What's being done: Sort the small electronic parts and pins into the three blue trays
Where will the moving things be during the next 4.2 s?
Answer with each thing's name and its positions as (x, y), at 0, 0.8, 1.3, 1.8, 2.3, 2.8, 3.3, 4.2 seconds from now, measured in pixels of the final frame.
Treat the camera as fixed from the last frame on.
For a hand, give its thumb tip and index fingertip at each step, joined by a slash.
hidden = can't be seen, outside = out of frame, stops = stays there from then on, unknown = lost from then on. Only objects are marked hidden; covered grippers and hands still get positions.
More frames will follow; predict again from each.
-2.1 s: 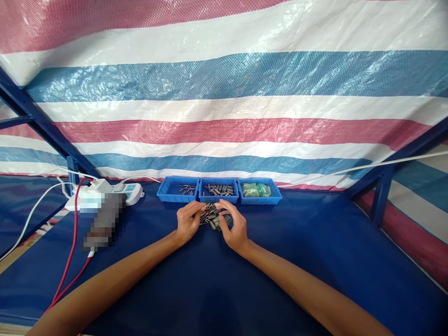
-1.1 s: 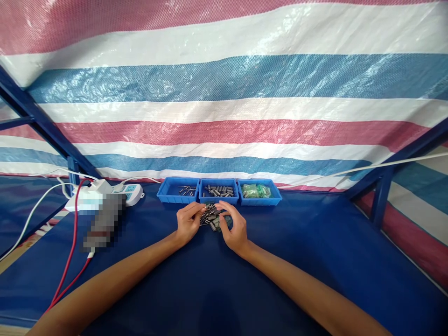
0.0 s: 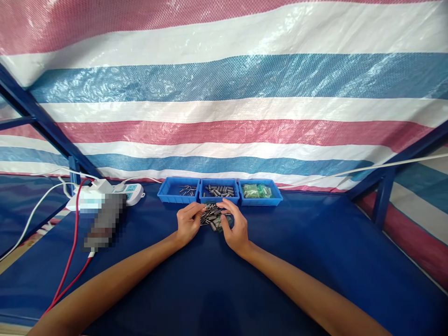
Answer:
right hand: (223, 215)/(223, 199) (223, 216)/(221, 201) (223, 216)/(220, 201) (223, 216)/(219, 202) (222, 217)/(219, 202) (222, 218)/(217, 203) stops

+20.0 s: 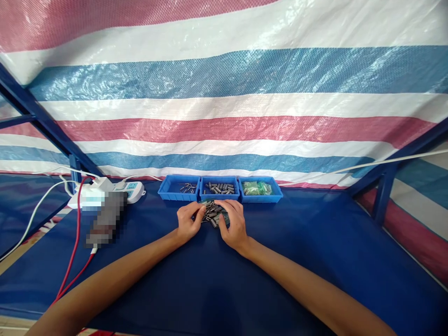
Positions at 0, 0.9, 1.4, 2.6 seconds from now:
right hand: (223, 215)/(216, 203) (223, 215)/(216, 203) (222, 216)/(214, 207) (220, 216)/(213, 219)

